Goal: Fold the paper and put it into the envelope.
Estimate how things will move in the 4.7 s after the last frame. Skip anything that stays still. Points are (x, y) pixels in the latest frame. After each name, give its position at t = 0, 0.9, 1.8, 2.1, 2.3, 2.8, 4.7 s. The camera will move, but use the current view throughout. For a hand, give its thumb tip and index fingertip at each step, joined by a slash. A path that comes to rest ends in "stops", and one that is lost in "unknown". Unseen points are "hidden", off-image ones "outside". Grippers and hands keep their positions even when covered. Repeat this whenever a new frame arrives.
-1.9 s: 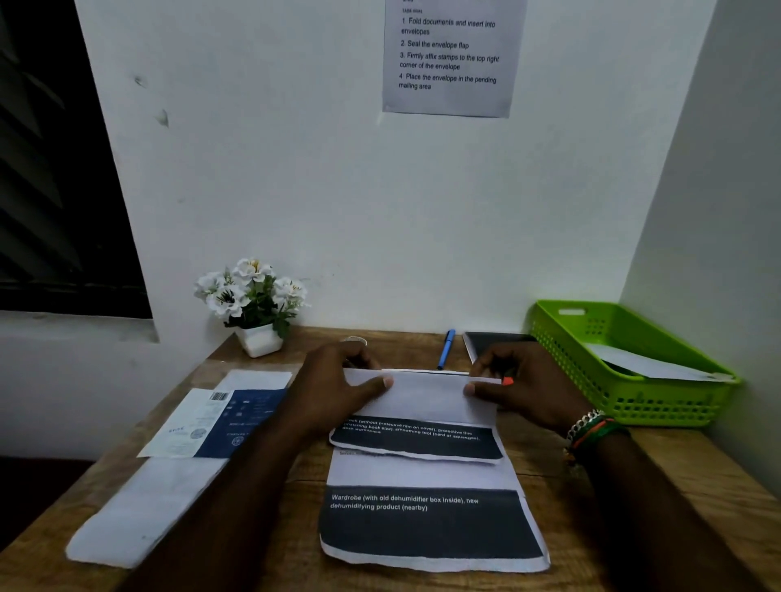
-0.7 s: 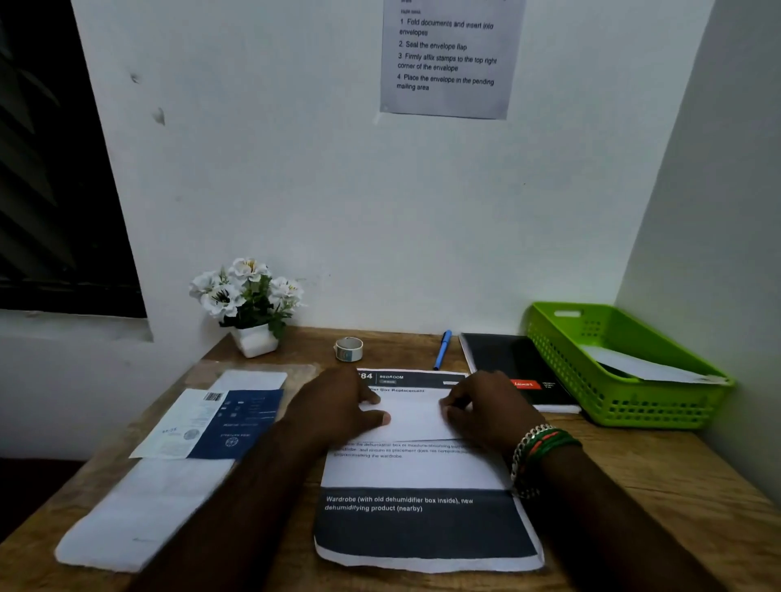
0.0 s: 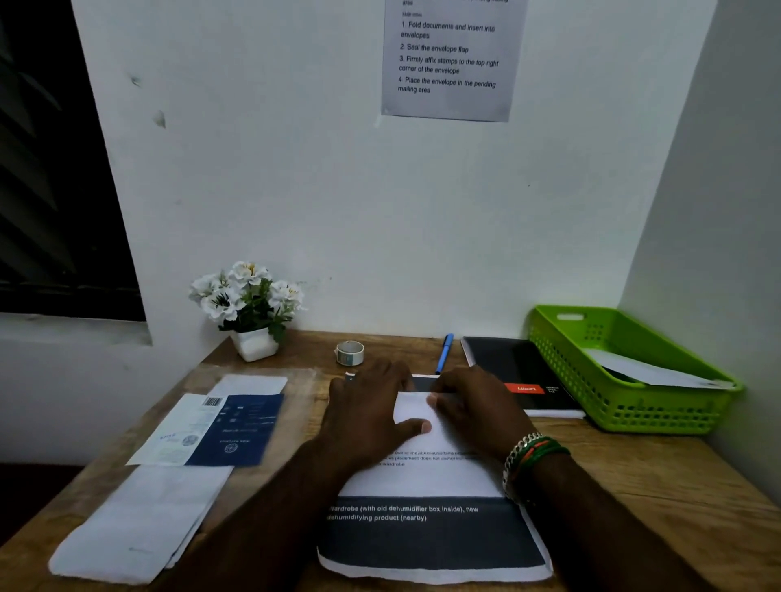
folded printed paper sheet: (417, 415) (417, 423) (406, 441) stops
white envelope with yellow flap strip: (174, 480) (174, 480) (174, 480) (174, 480) (164, 493) (176, 475) (172, 421)
left hand: (430, 415)/(410, 388) (363, 383)/(355, 392) (128, 460)/(148, 465) (73, 554)/(124, 507) (73, 568)/(117, 516) (97, 549)/(103, 496) (171, 517)/(174, 477)
right hand: (428, 398)/(432, 397) (471, 402)/(474, 408) (329, 449)/(322, 445) (135, 586)/(122, 547) (133, 585)/(137, 534) (122, 521)/(121, 523) (200, 405)/(169, 393)

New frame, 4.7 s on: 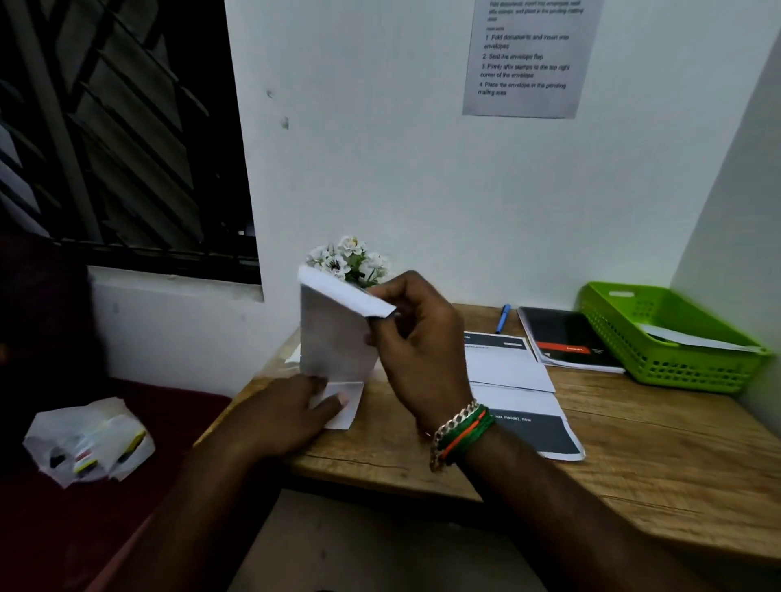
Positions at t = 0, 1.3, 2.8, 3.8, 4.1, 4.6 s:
white envelope with yellow flap strip: (339, 332) (435, 354) (444, 356) (444, 360) (437, 356) (417, 343)
left hand: (344, 385)/(331, 371) (477, 381)/(457, 308) (489, 386)/(470, 315) (489, 396)/(477, 320) (483, 387)/(467, 323) (458, 375)/(440, 307)
right hand: (379, 312)/(371, 301) (497, 346)/(500, 339) (508, 331)/(494, 331) (492, 367)/(485, 342) (494, 360)/(490, 340) (511, 386)/(517, 353)

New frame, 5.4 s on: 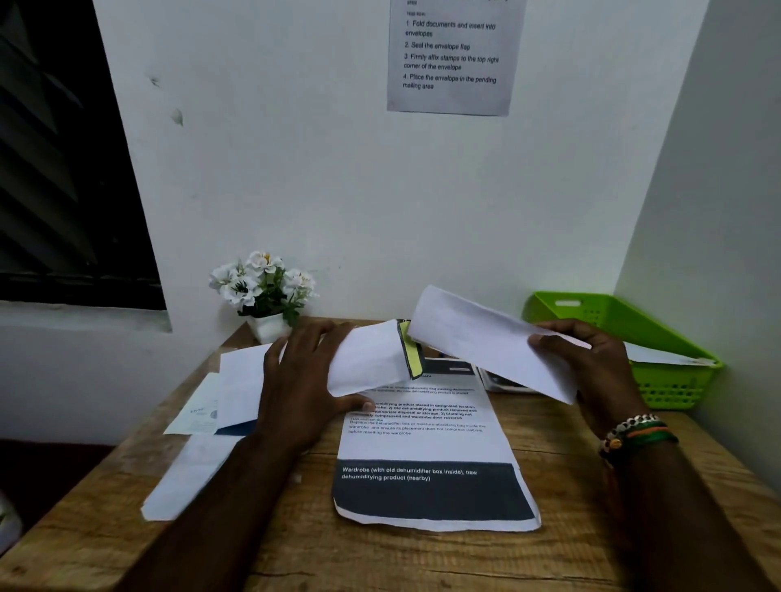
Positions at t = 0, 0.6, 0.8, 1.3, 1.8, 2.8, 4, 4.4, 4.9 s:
folded printed paper sheet: (493, 343) (471, 391) (462, 365) hidden hidden hidden hidden hidden hidden
white envelope with yellow flap strip: (336, 369) (370, 387) (357, 376) (370, 381) (381, 383) (357, 390) (417, 194) (456, 284) (389, 409)
left hand: (377, 403)/(348, 325) (404, 428)/(390, 345) (395, 408)/(370, 332) (409, 409)/(385, 335) (415, 410)/(402, 330) (414, 416)/(398, 371) (426, 195)/(440, 216) (353, 316)/(355, 311) (311, 394)/(302, 382)
right hand: (532, 339)/(537, 330) (486, 371)/(485, 356) (518, 336)/(524, 338) (453, 360)/(448, 385) (446, 373)/(454, 358) (442, 371)/(452, 370) (442, 243)/(448, 228) (380, 369)/(389, 353) (460, 443)/(461, 422)

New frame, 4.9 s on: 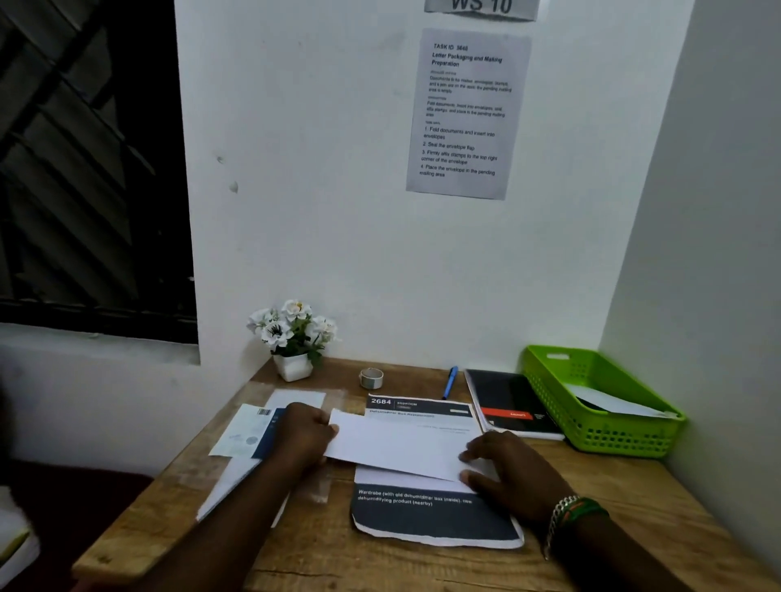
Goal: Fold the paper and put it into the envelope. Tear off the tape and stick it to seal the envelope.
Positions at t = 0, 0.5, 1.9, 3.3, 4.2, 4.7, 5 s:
white envelope with yellow flap strip: (400, 444) (403, 449) (425, 441) stops
small roll of printed tape: (371, 378) (371, 378) (432, 375) (436, 389) stops
left hand: (333, 428)/(325, 417) (359, 387)/(356, 375) (437, 385)/(429, 352) (440, 386)/(439, 378) (434, 392)/(441, 380) (429, 386)/(434, 379) (442, 386)/(439, 378)
right hand: (460, 477)/(461, 459) (459, 472)/(465, 455) (434, 386)/(439, 367) (447, 376)/(453, 381) (443, 379)/(432, 386) (449, 374)/(439, 380) (440, 383)/(440, 386)

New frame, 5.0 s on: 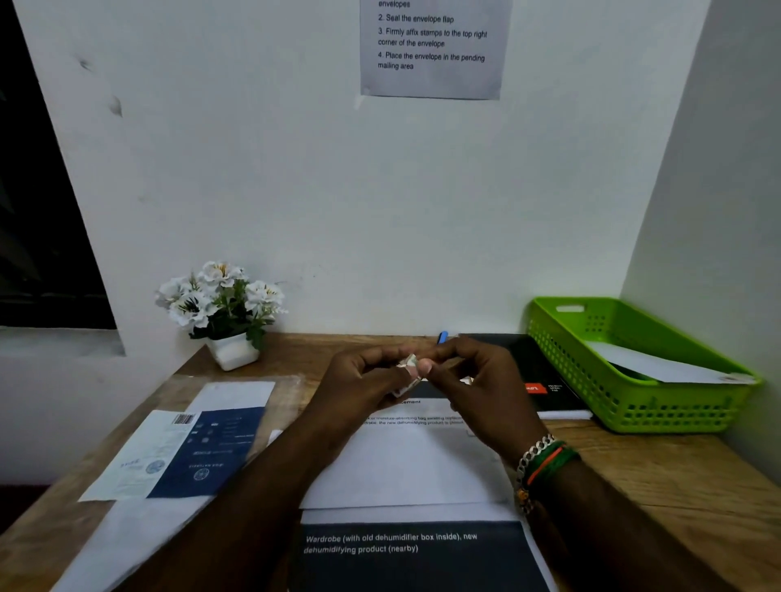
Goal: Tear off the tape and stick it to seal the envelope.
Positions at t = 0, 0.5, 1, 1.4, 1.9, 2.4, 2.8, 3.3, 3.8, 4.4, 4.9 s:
small roll of printed tape: (408, 373) (408, 383) (412, 380) (414, 380) (416, 375) (381, 369) (370, 365) (357, 362) (344, 359) stops
small greenish piece of tape: hidden hidden hidden hidden (437, 355) (505, 324) (482, 367) (458, 348) (440, 353) (436, 365) (452, 375)
left hand: (425, 367)/(421, 354) (417, 358)/(420, 367) (419, 363)/(424, 357) (421, 367)/(430, 356) (414, 368)/(430, 348) (393, 363)/(395, 350) (349, 354)/(362, 349) (371, 354)/(367, 346) (439, 349)/(437, 348) (422, 374)/(429, 348) (442, 385)/(448, 364)
right hand: (422, 362)/(423, 366) (421, 361)/(423, 368) (430, 355)/(428, 363) (432, 358)/(429, 368) (451, 346)/(435, 355) (513, 317)/(502, 321) (482, 358)/(484, 376) (469, 365)/(460, 348) (453, 368)/(438, 350) (451, 363)/(452, 345) (460, 359)/(454, 355)

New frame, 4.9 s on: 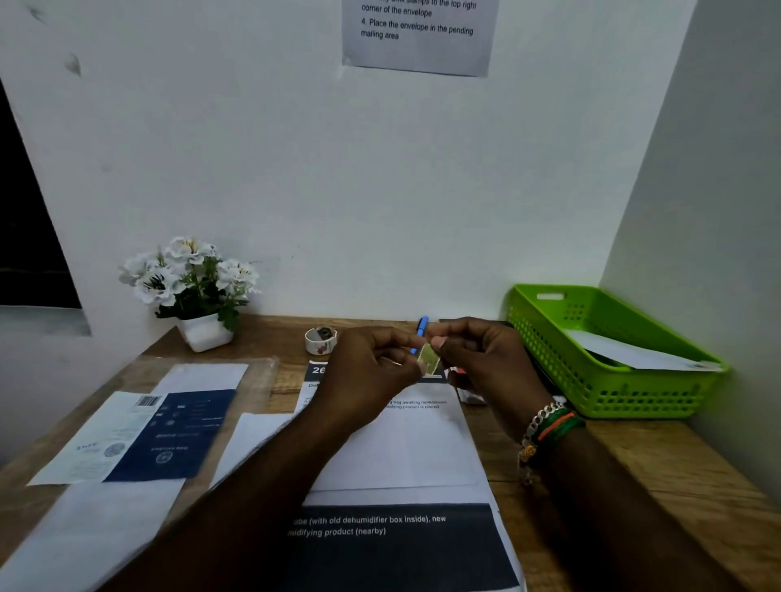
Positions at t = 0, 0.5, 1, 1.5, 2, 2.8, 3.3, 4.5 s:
small greenish piece of tape: (428, 359) (405, 342) (408, 334) (429, 337) (426, 336) (446, 393) (439, 402) (437, 417)
left hand: (418, 368)/(424, 348) (398, 330)/(396, 336) (402, 321)/(400, 322) (417, 339)/(417, 346) (411, 338)/(412, 346) (421, 399)/(419, 403) (435, 388)/(420, 407) (435, 409)/(420, 406)
right hand: (436, 343)/(432, 338) (435, 330)/(429, 343) (414, 344)/(412, 355) (440, 333)/(434, 335) (442, 333)/(433, 333) (459, 389)/(460, 401) (452, 402)/(455, 417) (447, 414)/(454, 414)

